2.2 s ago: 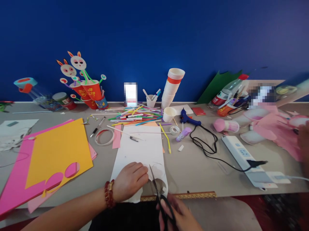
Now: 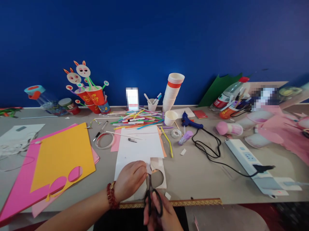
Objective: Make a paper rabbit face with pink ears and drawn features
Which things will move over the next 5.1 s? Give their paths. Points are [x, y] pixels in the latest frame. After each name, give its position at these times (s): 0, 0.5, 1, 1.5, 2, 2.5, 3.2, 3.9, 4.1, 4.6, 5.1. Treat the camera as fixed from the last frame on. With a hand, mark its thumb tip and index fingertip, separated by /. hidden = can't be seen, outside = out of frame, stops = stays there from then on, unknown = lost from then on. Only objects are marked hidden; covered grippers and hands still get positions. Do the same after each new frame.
black-handled scissors: [151, 189] [186, 179] [180, 163] [162, 145] [145, 145] [152, 142] [152, 142] [153, 141] [150, 145] [146, 151] [147, 152]
large white paper sheet: [140, 156] [138, 155] [131, 170] stops
white paper cutout trimmed into a circle: hidden hidden [172, 175] [142, 146] [136, 150] [141, 148] [140, 140] [139, 145] [137, 141] [134, 144] [133, 143]
left hand: [145, 171]/[147, 174] [150, 178]/[154, 172] [172, 178]/[169, 180] [143, 137]/[141, 138] [135, 139]/[134, 140] [132, 141]/[133, 140] [138, 141]/[138, 138] [143, 147]/[143, 146] [139, 143]/[139, 143] [135, 142]/[134, 140] [135, 142]/[134, 140]
right hand: [153, 191]/[148, 201] [183, 184]/[185, 187] [180, 169]/[181, 171] [158, 146]/[158, 148] [140, 151]/[142, 149] [144, 151]/[148, 145] [147, 145]/[151, 147] [145, 149]/[151, 145] [146, 150]/[152, 152] [146, 156]/[151, 158] [146, 156]/[152, 159]

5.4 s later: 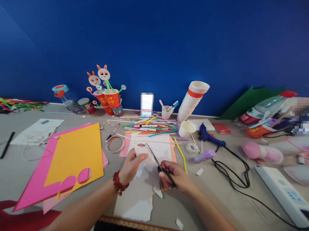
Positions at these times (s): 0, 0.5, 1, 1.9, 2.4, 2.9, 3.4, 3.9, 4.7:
left hand: [147, 153]/[147, 151] [146, 153]/[145, 150] [146, 153]/[147, 151] [146, 152]/[148, 152] [146, 151]/[148, 152] [148, 153]/[150, 153] [153, 159]/[156, 161] [152, 158]/[155, 160] [151, 158]/[154, 158]
right hand: [159, 173]/[164, 175] [159, 173]/[165, 175] [159, 173]/[165, 175] [159, 172]/[167, 175] [161, 174]/[167, 177] [163, 177]/[168, 178] [166, 178]/[170, 179] stops

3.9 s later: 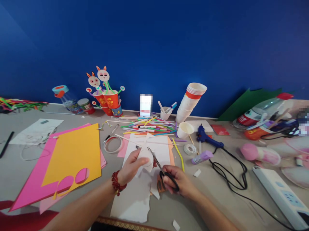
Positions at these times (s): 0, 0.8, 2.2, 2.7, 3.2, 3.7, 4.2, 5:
left hand: [149, 159]/[153, 160] [148, 158]/[152, 159] [149, 160]/[152, 162] [148, 160]/[151, 162] [148, 159]/[151, 161] [147, 158]/[150, 163] [151, 162]/[152, 168] [149, 162]/[150, 165]

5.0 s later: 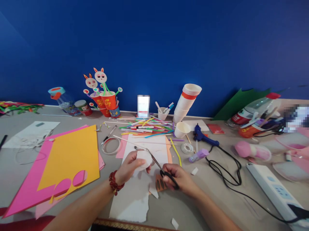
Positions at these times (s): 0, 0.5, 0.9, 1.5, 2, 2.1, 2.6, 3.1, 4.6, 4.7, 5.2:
left hand: [147, 161]/[149, 165] [145, 159]/[148, 163] [147, 160]/[148, 165] [148, 162]/[149, 167] [147, 160]/[148, 164] [146, 160]/[148, 164] [145, 158]/[147, 161] [144, 157]/[147, 161] [149, 157]/[151, 157] stops
right hand: [163, 178]/[167, 179] [163, 178]/[168, 179] [164, 180]/[169, 179] [164, 179]/[168, 179] [164, 177]/[170, 178] [164, 178]/[170, 178] [164, 177]/[170, 178] [165, 174]/[171, 177] [158, 178]/[158, 180] stops

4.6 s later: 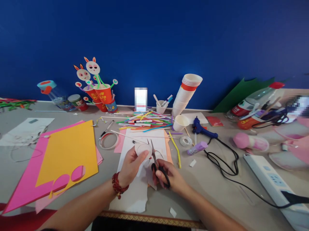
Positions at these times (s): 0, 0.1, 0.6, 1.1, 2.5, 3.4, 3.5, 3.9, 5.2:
right hand: [156, 172]/[157, 173] [156, 172]/[157, 173] [155, 171]/[157, 173] [155, 170]/[157, 173] [157, 170]/[160, 174] [157, 170]/[162, 174] [157, 170]/[162, 174] [158, 170]/[162, 174] [157, 172]/[165, 173]

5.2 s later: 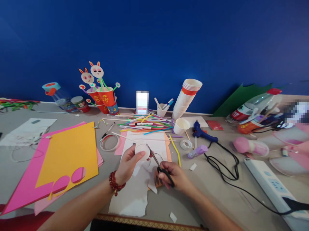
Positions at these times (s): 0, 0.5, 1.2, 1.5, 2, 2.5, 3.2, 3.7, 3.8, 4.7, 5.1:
left hand: [145, 151]/[147, 151] [145, 151]/[148, 152] [147, 153]/[149, 156] [147, 153]/[149, 156] [146, 153]/[149, 156] [145, 153]/[148, 155] [145, 152]/[147, 153] [145, 152]/[147, 153] stops

